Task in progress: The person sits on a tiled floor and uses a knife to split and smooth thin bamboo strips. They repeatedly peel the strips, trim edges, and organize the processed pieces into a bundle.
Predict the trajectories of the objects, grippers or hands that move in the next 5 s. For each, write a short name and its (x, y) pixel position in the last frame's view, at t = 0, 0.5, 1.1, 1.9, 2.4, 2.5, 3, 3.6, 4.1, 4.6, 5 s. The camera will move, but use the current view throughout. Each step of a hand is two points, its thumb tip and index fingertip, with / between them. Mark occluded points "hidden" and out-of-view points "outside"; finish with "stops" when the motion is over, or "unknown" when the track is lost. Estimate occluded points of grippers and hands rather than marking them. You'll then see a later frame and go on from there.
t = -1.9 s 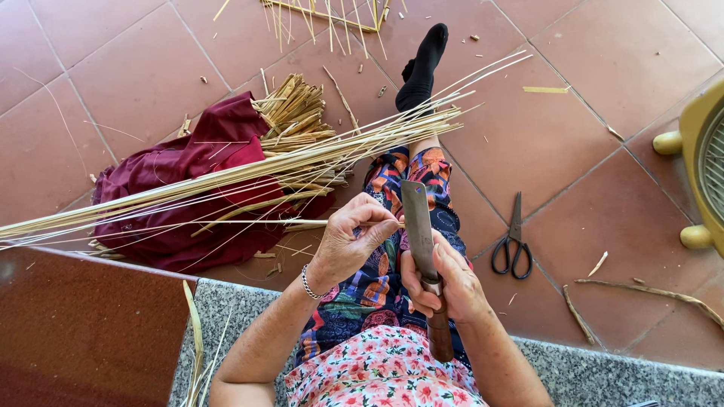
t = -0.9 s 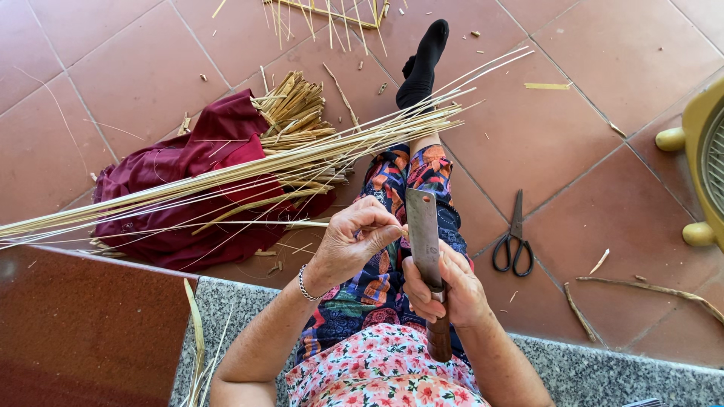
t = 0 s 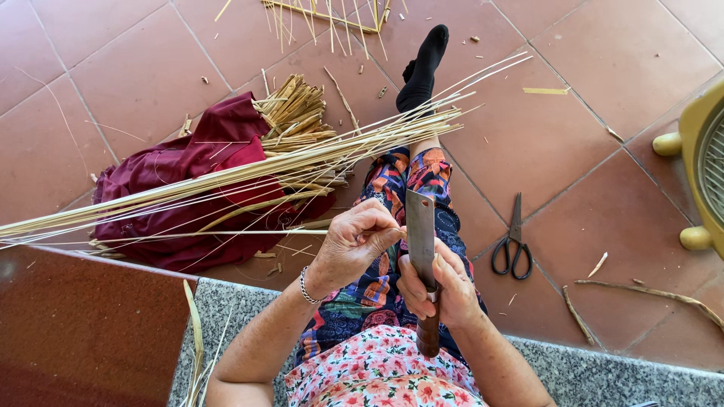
cleaver knife with wooden handle: (425, 274) (424, 272) (432, 267) (422, 268) (432, 265) (432, 264) (428, 282) (471, 273) (513, 264) (512, 184) (537, 189)
thin bamboo strip: (311, 232) (310, 231) (307, 230) (308, 232) (301, 233) (302, 235) (315, 240) (306, 270) (374, 296) (359, 244) (355, 227)
left hand: (401, 235)/(398, 235) (400, 234)/(393, 236) (393, 236)/(388, 233) (395, 241)/(390, 241) (386, 236)/(381, 236) (389, 238)/(384, 238) (392, 263)/(388, 256) (288, 352)/(288, 359) (368, 301)/(364, 295) (350, 251)/(348, 247) (346, 235)/(347, 233)
right hand: (441, 259)/(403, 230) (442, 257)/(404, 231) (450, 250)/(409, 223) (439, 253)/(397, 232) (450, 242)/(399, 223) (447, 238)/(396, 226) (441, 260)/(405, 262) outside (543, 254)/(480, 245) (542, 159)/(495, 151) (565, 179)/(502, 150)

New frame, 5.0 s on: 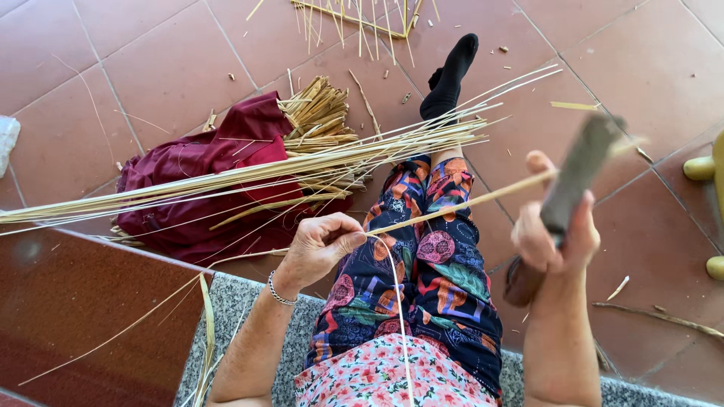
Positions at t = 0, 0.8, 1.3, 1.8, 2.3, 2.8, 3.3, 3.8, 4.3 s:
cleaver knife with wooden handle: (561, 206) (426, 240) (440, 208) (446, 197) (455, 187) (460, 188) (407, 215) (403, 350) hidden
thin bamboo strip: (373, 233) (382, 224) (371, 212) (360, 209) (357, 200) (349, 200) (380, 190) (360, 335) (194, 337)
left hand: (364, 240)/(365, 238) (366, 228)/(360, 228) (363, 216)/(358, 217) (356, 213)/(354, 211) (351, 203)/(351, 202) (346, 201)/(345, 200) (374, 196)/(374, 196) (350, 339)/(337, 332) (294, 399)/(291, 387)
right hand: (591, 198)/(527, 165) (432, 222)/(409, 224) (450, 183)/(425, 190) (452, 170)/(434, 176) (460, 159)/(445, 170) (469, 154)/(452, 166) (408, 186)/(387, 193) (416, 338)/(382, 339) (410, 400)/outside

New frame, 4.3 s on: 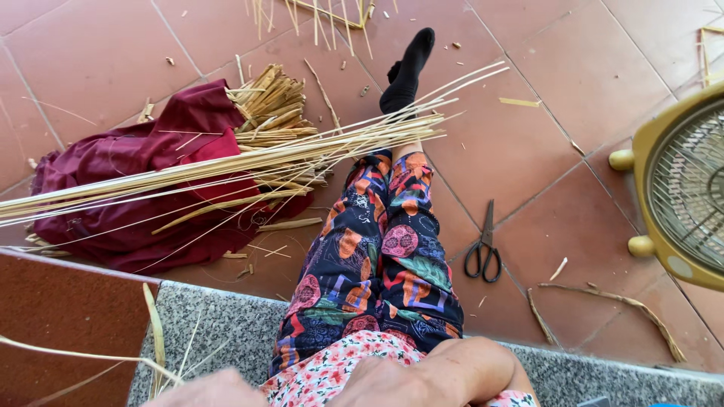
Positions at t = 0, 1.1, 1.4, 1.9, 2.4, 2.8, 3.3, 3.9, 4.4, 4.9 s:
cleaver knife with wooden handle: hidden (434, 185) (430, 180) (428, 175) (442, 166) (446, 163) (371, 242) (359, 232) (368, 214) (380, 202)
thin bamboo strip: (153, 365) (313, 239) (318, 238) (311, 235) (312, 222) (310, 216) (328, 224) (335, 222) (323, 217) (317, 208)
left hand: outside (295, 249)/(294, 241) (300, 248)/(300, 242) (308, 243)/(308, 239) (299, 229)/(299, 225) (300, 220)/(301, 220) (318, 229)/(317, 227) (328, 227)/(319, 232) (317, 222)/(311, 224) (313, 213)/(306, 213)
right hand: outside (451, 154)/(416, 168) (442, 152)/(414, 161) (443, 145)/(414, 161) (454, 138)/(426, 143) (459, 135)/(430, 135) (370, 217)/(346, 222) (351, 223)/(338, 220) (359, 198)/(349, 198) (371, 182)/(363, 183)

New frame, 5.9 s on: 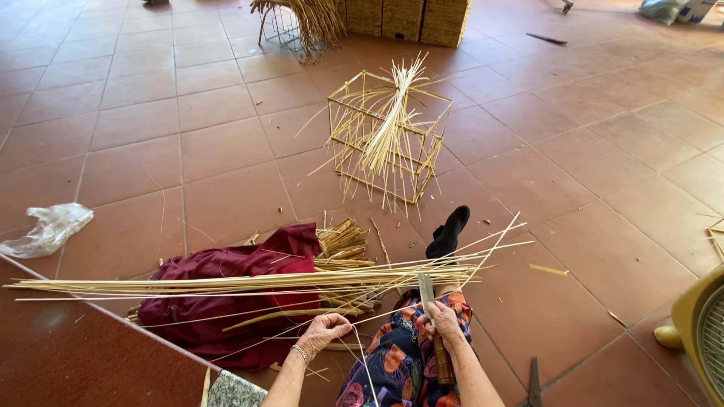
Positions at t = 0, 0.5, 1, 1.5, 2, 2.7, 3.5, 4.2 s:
cleaver knife with wooden handle: (434, 326) (441, 328) (395, 349) (384, 356) (385, 382) (360, 391) outside outside
thin bamboo strip: (353, 324) (353, 326) (374, 326) (355, 343) (366, 330) (364, 291) (361, 293) (359, 295)
left hand: (353, 325)/(352, 327) (354, 326)/(352, 328) (371, 326)/(371, 331) (350, 332)/(342, 321) (372, 329)/(370, 328) (368, 288)/(366, 291) unknown
right hand: (419, 286)/(410, 291) (431, 289)/(419, 293) (383, 325)/(374, 326) (369, 337)/(360, 338) (358, 349)/(351, 352) (336, 381)/(334, 388) outside outside/(414, 382)

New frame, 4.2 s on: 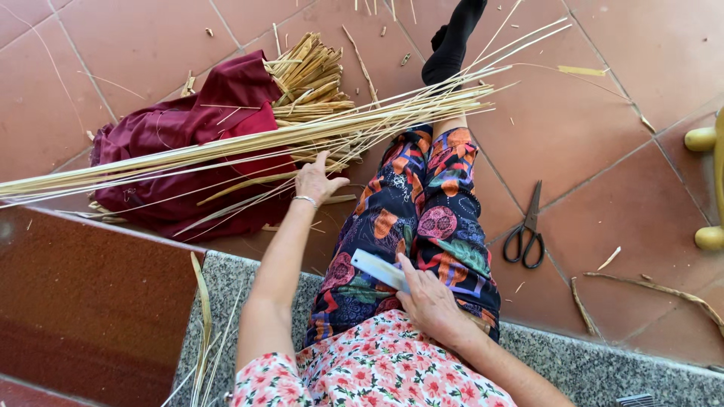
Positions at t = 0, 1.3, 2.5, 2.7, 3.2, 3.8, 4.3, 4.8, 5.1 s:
cleaver knife with wooden handle: (407, 285) (417, 297) stops
thin bamboo strip: (339, 161) (376, 199) (388, 169) (392, 171) (376, 205) (374, 195) (371, 196) (371, 194) (377, 194)
left hand: (344, 182)/(324, 156) (345, 219)/(348, 212) (391, 164)/(388, 150) (387, 171)/(387, 166) (360, 204)/(360, 204) (363, 201)/(368, 199) (359, 197)/(365, 193) (361, 192)/(366, 195) (365, 190)/(370, 193)
right hand: (400, 297)/(403, 254) (437, 134)/(425, 136) (338, 198)/(338, 194) (359, 202)/(356, 195) (551, 136)/(528, 121) (535, 145)/(526, 143) (516, 151)/(511, 144) (500, 154)/(496, 147) (490, 157)/(484, 149)

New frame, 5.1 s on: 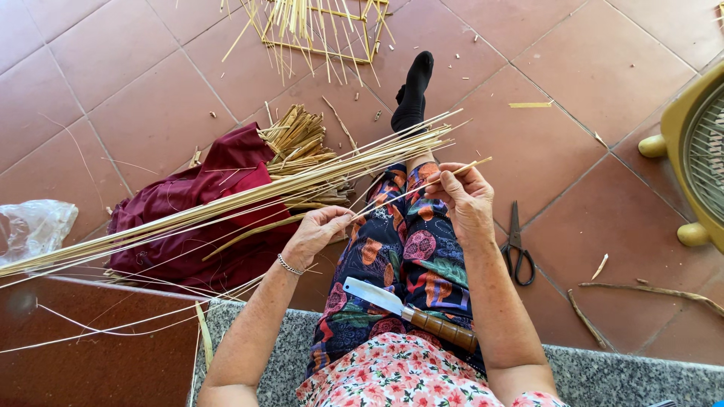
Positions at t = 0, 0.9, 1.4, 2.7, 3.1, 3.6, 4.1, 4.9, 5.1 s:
thin bamboo strip: (354, 217) (374, 214) (373, 211) (517, 123) (511, 144) (526, 125) stops
bundle of long bamboo strips: (230, 203) (230, 203) (230, 203) (230, 203) (230, 203) (230, 203) (256, 220) (501, 75) (493, 89)
left hand: (347, 217)/(352, 220) (372, 216)/(381, 214) (373, 218)/(371, 212) (401, 243)/(405, 233) (354, 214)/(357, 210) (334, 213)/(336, 212) (273, 193)/(295, 190) (408, 156)/(408, 137) (369, 187)/(370, 183)
right hand: (447, 172)/(441, 166) (404, 189)/(399, 186) (395, 219)/(387, 202) (502, 194)/(502, 190) (485, 185)/(504, 175) (377, 168)/(355, 138) (375, 171)/(375, 168) (494, 164)/(488, 172) (484, 165)/(483, 176)

